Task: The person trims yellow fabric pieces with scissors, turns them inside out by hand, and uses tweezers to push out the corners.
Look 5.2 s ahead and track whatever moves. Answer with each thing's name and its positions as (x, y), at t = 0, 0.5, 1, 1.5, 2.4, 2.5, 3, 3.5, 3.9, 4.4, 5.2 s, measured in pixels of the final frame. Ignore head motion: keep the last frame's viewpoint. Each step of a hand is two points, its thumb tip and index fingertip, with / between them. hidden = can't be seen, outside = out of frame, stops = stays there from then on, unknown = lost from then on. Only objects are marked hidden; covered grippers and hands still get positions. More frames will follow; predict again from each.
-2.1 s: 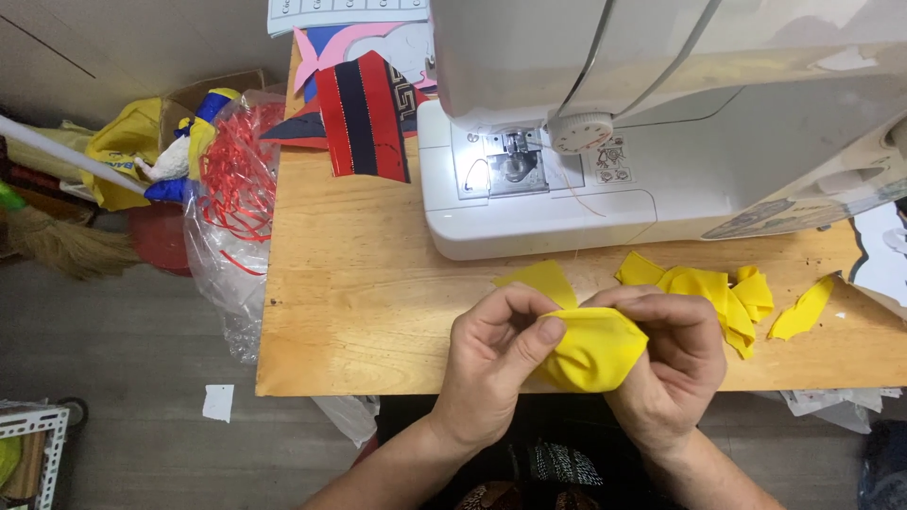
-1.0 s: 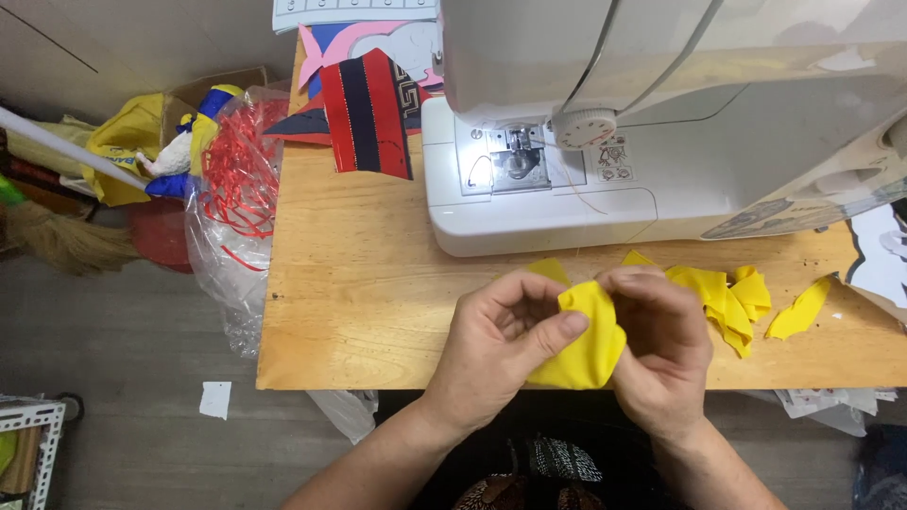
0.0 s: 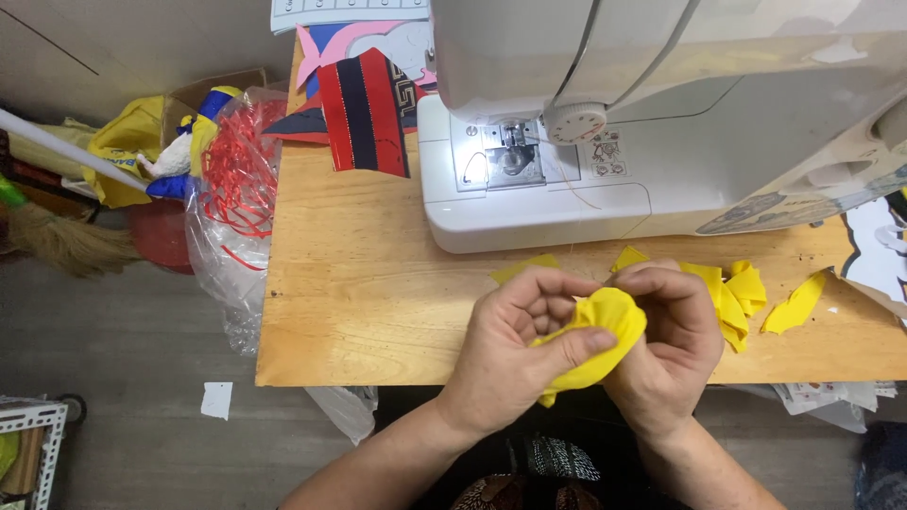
sewn yellow fabric piece: (592, 340) (590, 347) (614, 330) (619, 346) (632, 342) (629, 341) (611, 315) (575, 308) (580, 310) (584, 309) (575, 313)
left hand: (612, 342)/(597, 295) (618, 341)/(608, 311) (620, 312)/(605, 306) (641, 354)/(621, 304) (630, 326)/(619, 305) (626, 320)/(614, 305) (587, 280)/(588, 277) (562, 267)/(561, 270) (577, 272)/(570, 275) (563, 268)/(552, 264) (550, 267)/(542, 260)
right hand: (607, 307)/(631, 295) (590, 337)/(626, 309) (611, 315)/(647, 304) (623, 339)/(663, 320) (624, 327)/(667, 296) (618, 322)/(656, 298) (632, 316)/(663, 298) (889, 273)/(890, 265) (854, 208)/(860, 186) (812, 214)/(816, 185) (867, 254)/(892, 259)

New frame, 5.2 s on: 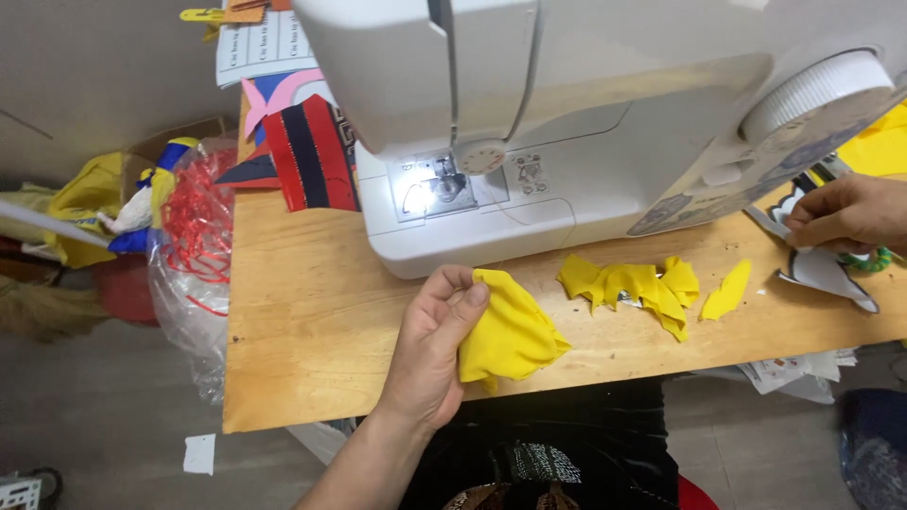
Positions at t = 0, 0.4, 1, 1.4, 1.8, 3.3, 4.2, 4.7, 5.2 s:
metal tweezers: (777, 229) (881, 230) (663, 343) (637, 339) (574, 328) (559, 337) hidden hidden (549, 335)
left hand: (482, 289)/(477, 283) (482, 282)/(486, 270) (468, 287)/(471, 275) (474, 294)/(472, 280) (500, 313)/(493, 296) (537, 319)/(519, 340) (533, 314)/(521, 318) (533, 312)/(500, 341) (515, 302)/(504, 312)
right hand: (787, 239)/(808, 241) (829, 279)/(856, 279) (630, 345)/(625, 328) (616, 341)/(594, 320) (591, 339)/(576, 315) (560, 348)/(552, 348) (550, 343)/(539, 343) (547, 344)/(534, 338) (555, 342)/(544, 337)

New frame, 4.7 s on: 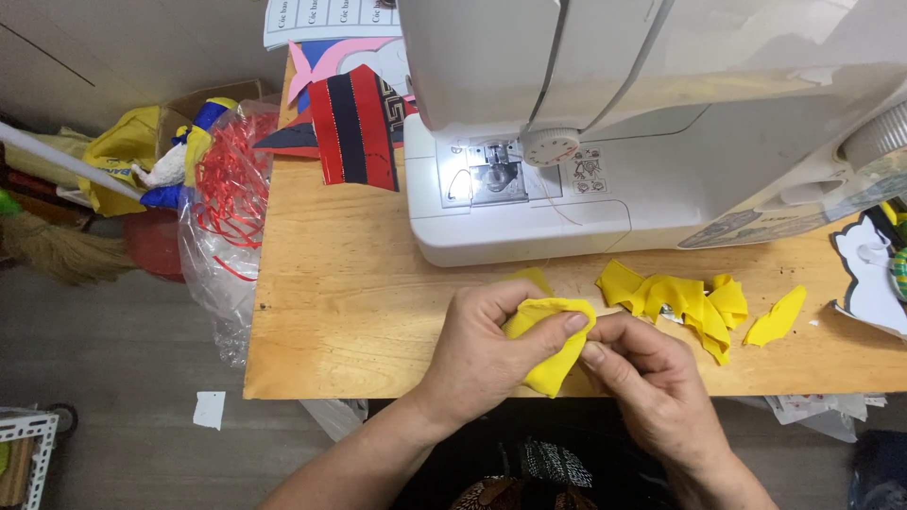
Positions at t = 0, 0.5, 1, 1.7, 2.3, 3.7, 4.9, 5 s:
sewn yellow fabric piece: (553, 343) (548, 328) (553, 327) (548, 335) (544, 333) (548, 312) (541, 307) (540, 310)
metal tweezers: hidden (588, 344) hidden hidden hidden (589, 321) (583, 316) (580, 319)
left hand: (583, 320)/(543, 346) (565, 307)/(552, 316) (578, 317)/(568, 306) (572, 314)/(555, 328) (573, 314)/(565, 314) (527, 289)/(533, 279) (534, 285)/(538, 276) (528, 287)/(531, 278)
right hand: (587, 353)/(573, 346) (595, 352)/(583, 345) (592, 343)/(582, 340) (588, 352)/(575, 346) (578, 343)/(566, 341) (598, 333)/(589, 326) stops

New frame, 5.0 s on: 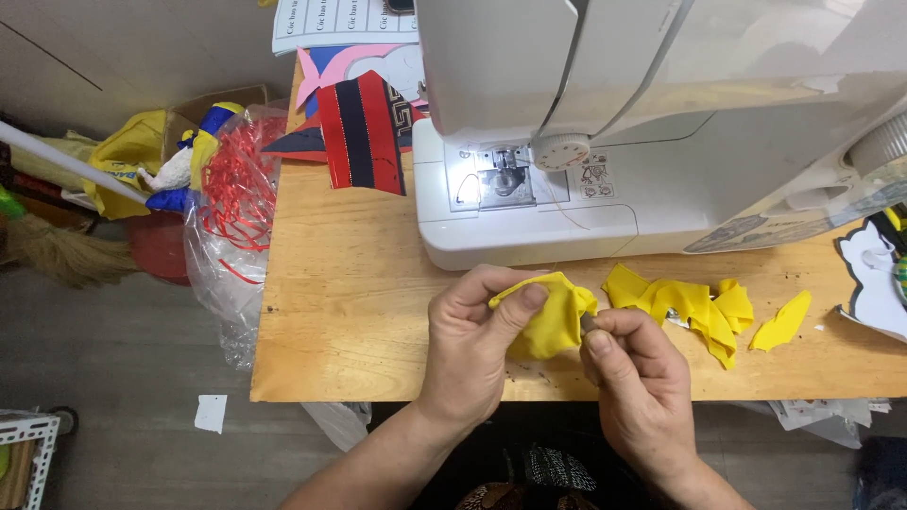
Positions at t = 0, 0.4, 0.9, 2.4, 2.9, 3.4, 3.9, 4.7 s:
sewn yellow fabric piece: (548, 313) (532, 307) (550, 312) (548, 318) (541, 307) (563, 298) (563, 317) (550, 328)
left hand: (537, 291)/(540, 282) (530, 285)/(531, 273) (566, 316)/(554, 271) (568, 317)/(547, 323) (551, 302)/(537, 300) (571, 335)/(554, 273) (536, 332)/(551, 289) (549, 325)/(523, 291)
right hand: (601, 341)/(593, 330) (595, 335)/(588, 336) (596, 334)/(584, 334) (589, 344)/(579, 344) (604, 333)/(591, 334) (598, 330)/(589, 328) (609, 349)/(596, 332) (597, 357)/(594, 359)

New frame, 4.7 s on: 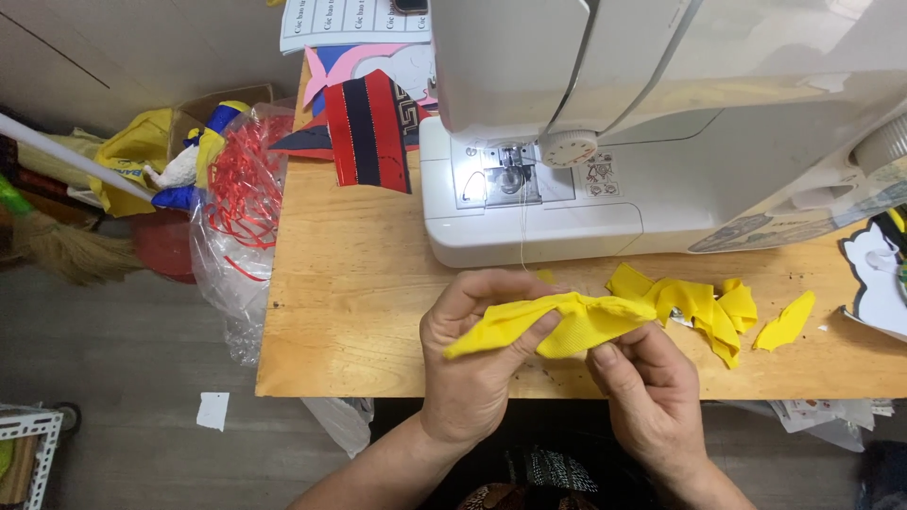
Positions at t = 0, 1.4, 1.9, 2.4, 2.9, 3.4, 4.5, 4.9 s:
sewn yellow fabric piece: (556, 323) (545, 296) (549, 301) (554, 306) (546, 300) (545, 295) (543, 293) (549, 298)
left hand: (556, 319)/(531, 285) (543, 289)/(543, 281) (562, 298)/(549, 308) (564, 308)/(559, 292) (552, 293)/(553, 292) (548, 291)/(551, 271) (549, 282)/(551, 272) (563, 293)/(557, 293)
right hand: (603, 352)/(599, 355) (592, 335)/(587, 334) (598, 338)/(589, 331) (600, 342)/(593, 333) (594, 340)/(588, 340) (603, 336)/(592, 334) stops

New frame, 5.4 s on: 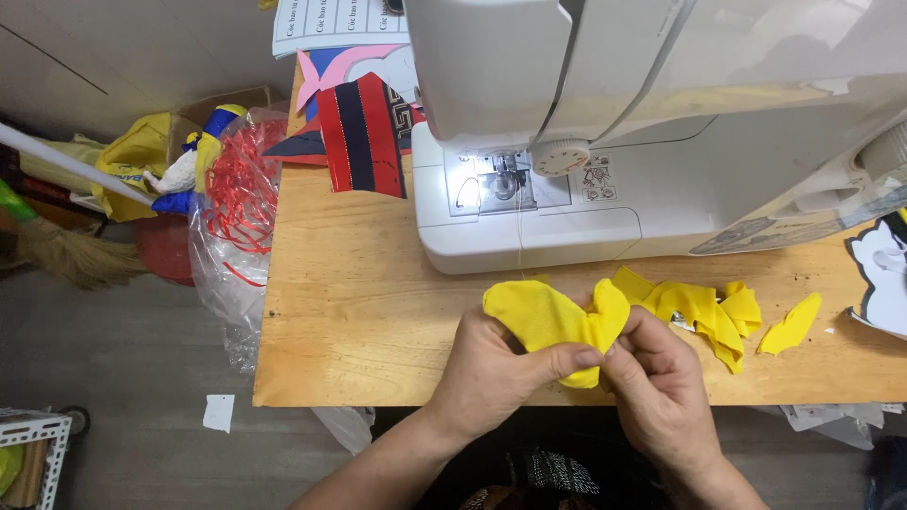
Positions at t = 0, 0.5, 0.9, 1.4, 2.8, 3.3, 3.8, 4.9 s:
left hand: (598, 356)/(590, 310) (558, 324)/(561, 301) (547, 316)/(548, 282) (546, 315)/(549, 273) (530, 303)/(531, 300) (524, 304)/(536, 306) (546, 318)/(547, 326) (531, 303)/(535, 290)
right hand: (606, 345)/(590, 335) (607, 345)/(599, 340) (604, 345)/(596, 348) (599, 336)/(595, 334) (577, 347)/(560, 329) (596, 355)/(589, 347) (594, 355)/(585, 353) (589, 347)/(577, 342)

